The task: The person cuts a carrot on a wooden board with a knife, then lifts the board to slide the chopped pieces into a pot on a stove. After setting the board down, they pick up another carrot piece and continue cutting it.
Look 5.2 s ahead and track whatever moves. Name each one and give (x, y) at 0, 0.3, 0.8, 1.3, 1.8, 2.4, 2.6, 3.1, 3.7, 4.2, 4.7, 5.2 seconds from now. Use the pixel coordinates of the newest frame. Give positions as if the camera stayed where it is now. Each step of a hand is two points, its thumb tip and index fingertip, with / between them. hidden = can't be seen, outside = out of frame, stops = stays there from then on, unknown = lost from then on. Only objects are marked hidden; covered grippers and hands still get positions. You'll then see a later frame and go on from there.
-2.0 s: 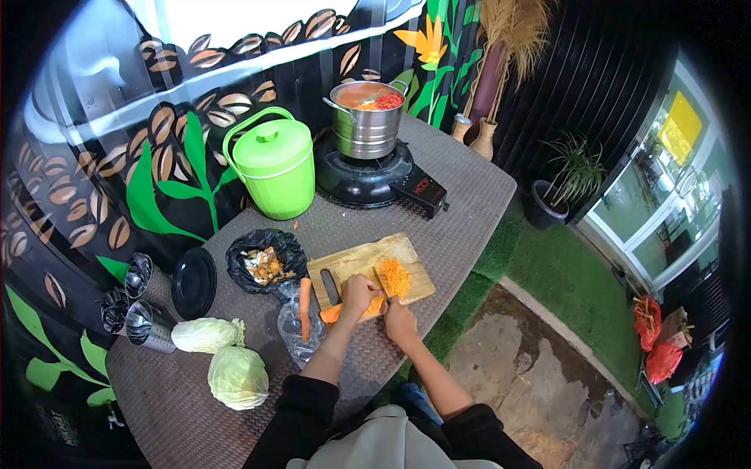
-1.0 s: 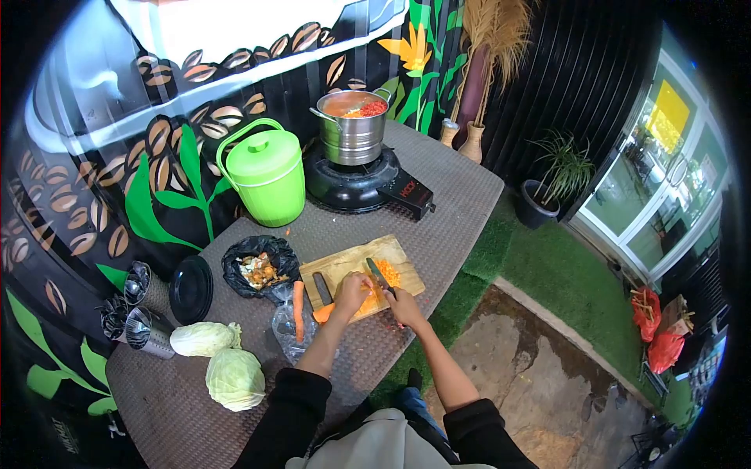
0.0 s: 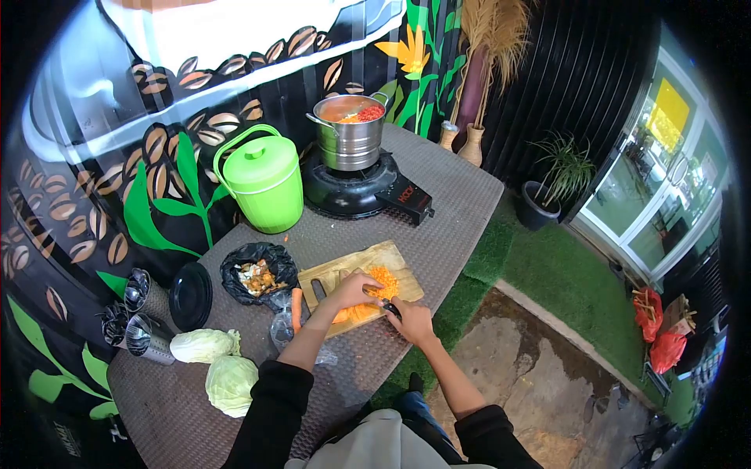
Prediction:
black-handled kitchen knife: (383, 304) (383, 305) (385, 304) (393, 299) (393, 298) (403, 301) (404, 299) (402, 298) (399, 303) (386, 309) (383, 303) (380, 304)
left hand: (381, 304)/(381, 289) (378, 297)/(378, 293) (375, 285)/(376, 284) (388, 291)/(386, 287) (393, 295)/(393, 293) (388, 283)/(387, 281) (382, 277)/(382, 276) (372, 286)/(372, 286) (369, 298)/(371, 296) stops
right hand: (388, 313)/(396, 305) (389, 315)/(399, 309) (393, 314)/(402, 307) (397, 305)/(405, 302) (396, 306)/(405, 303) (405, 309)/(416, 308) (409, 311)/(419, 308) (408, 312)/(419, 314) (403, 317)/(415, 318) (392, 317)/(401, 322) (387, 310)/(396, 316) (379, 310)/(384, 322)

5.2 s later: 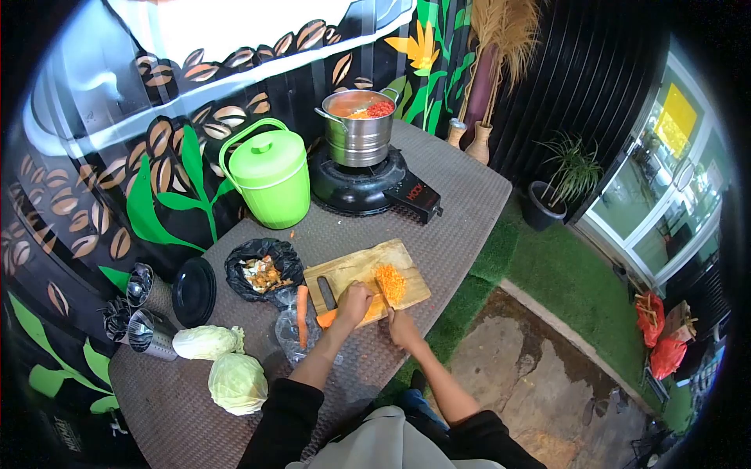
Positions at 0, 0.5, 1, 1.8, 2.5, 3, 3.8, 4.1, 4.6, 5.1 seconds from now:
black-handled kitchen knife: (387, 304) (383, 305) (382, 295) (380, 296) (378, 297) (376, 296) (375, 297) (374, 296) (377, 300) (378, 301)
left hand: (371, 296)/(372, 295) (371, 296)/(373, 295) (371, 296)/(371, 294) (367, 297)/(368, 295) (366, 297)/(366, 297) (364, 294)/(366, 294) (365, 293)/(363, 284) (367, 294)/(364, 291) (364, 292)/(361, 287) (362, 286)/(358, 283)

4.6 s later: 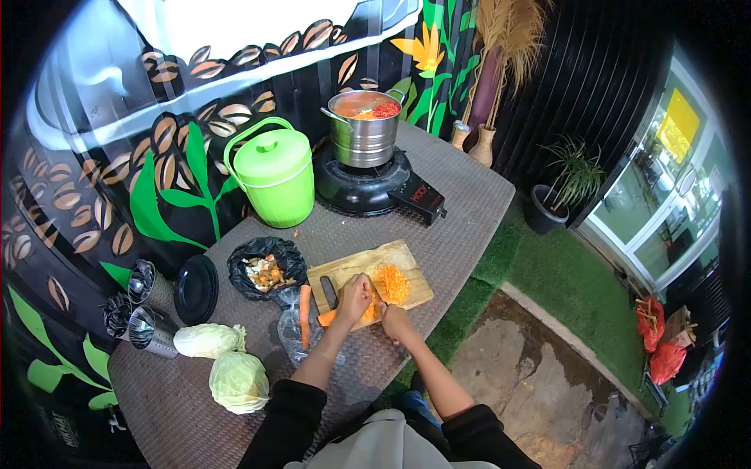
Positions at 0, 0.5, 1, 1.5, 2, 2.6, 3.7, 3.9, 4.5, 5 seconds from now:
right hand: (380, 303)/(385, 316) (384, 305)/(387, 320) (392, 309)/(396, 318) (391, 316)/(394, 324) (393, 315)/(394, 329) (390, 315)/(396, 322) (382, 313)/(393, 317) (385, 308)/(395, 311) (380, 314)/(391, 317) (379, 317)/(389, 321)

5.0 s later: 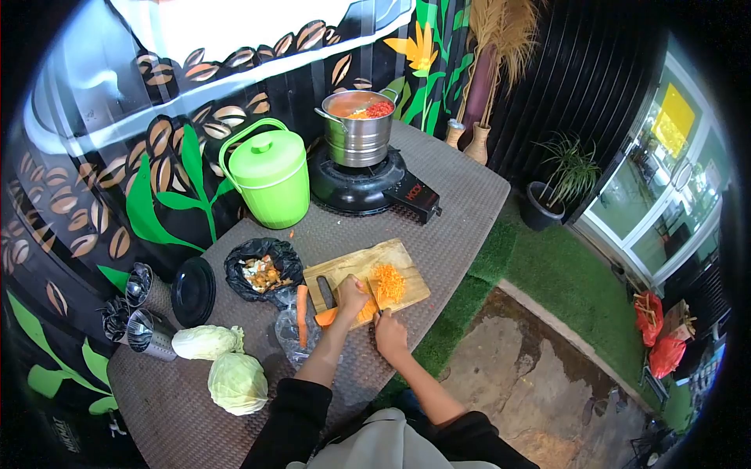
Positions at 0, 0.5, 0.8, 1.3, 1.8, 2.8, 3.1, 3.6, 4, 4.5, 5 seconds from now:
black-handled kitchen knife: (377, 307) (377, 296) (383, 291) (385, 293) (393, 291) (390, 298) (390, 302) (389, 297) (388, 295) stops
left hand: (369, 294)/(360, 287) (370, 298)/(367, 294) (371, 299)/(367, 295) (381, 290)/(372, 294) (374, 288)/(372, 290) (375, 291)/(375, 293) (374, 295)/(370, 300) (374, 293)/(373, 295) stops
right hand: (376, 315)/(386, 319) (376, 305)/(385, 309) (388, 301)/(394, 304) (389, 301)/(393, 308) (397, 297)/(391, 310) (395, 308)/(399, 313) (394, 310)/(403, 313) (392, 304)/(401, 308) (389, 303)/(398, 306) (383, 308)/(393, 311) (382, 304)/(392, 307)

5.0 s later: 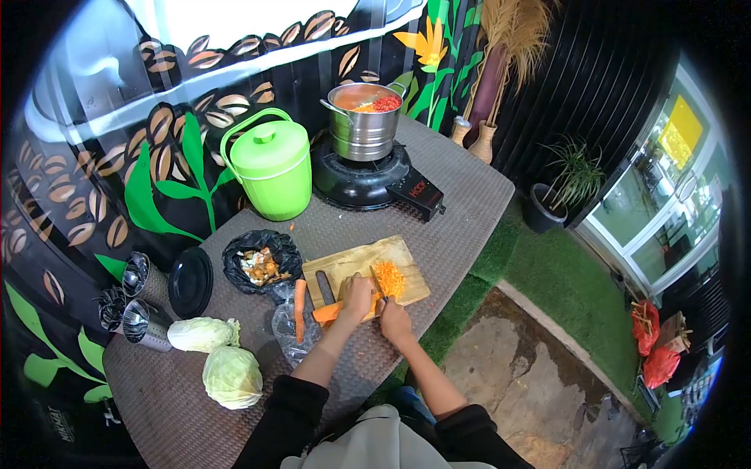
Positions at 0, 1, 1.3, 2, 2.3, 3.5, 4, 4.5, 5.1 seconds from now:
left hand: (369, 290)/(370, 288) (368, 294)/(370, 293) (367, 293)/(368, 293) (369, 293)/(366, 284) (370, 292)/(367, 287) (358, 307)/(371, 303) (365, 304)/(366, 296) (360, 300)/(362, 291) (366, 298)/(366, 292)

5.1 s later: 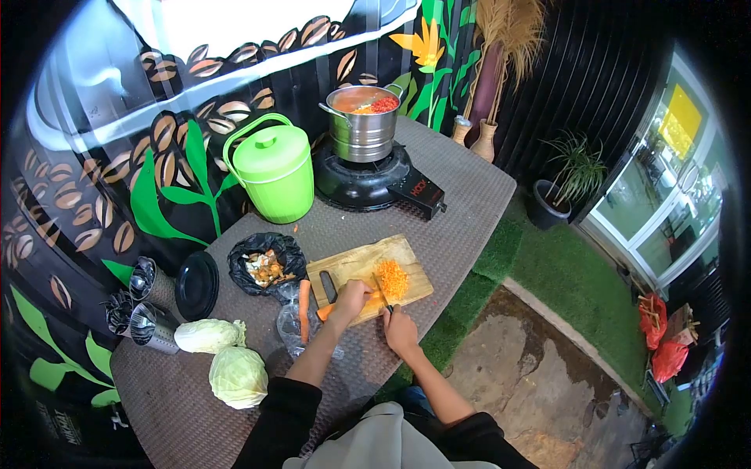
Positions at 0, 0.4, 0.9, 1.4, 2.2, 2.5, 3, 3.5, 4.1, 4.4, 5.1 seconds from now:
right hand: (385, 310)/(395, 315) (385, 310)/(396, 314) (385, 308)/(394, 313) (383, 301)/(392, 304) (378, 304)/(387, 309) (375, 309)/(385, 313) (374, 306)/(384, 311) stops

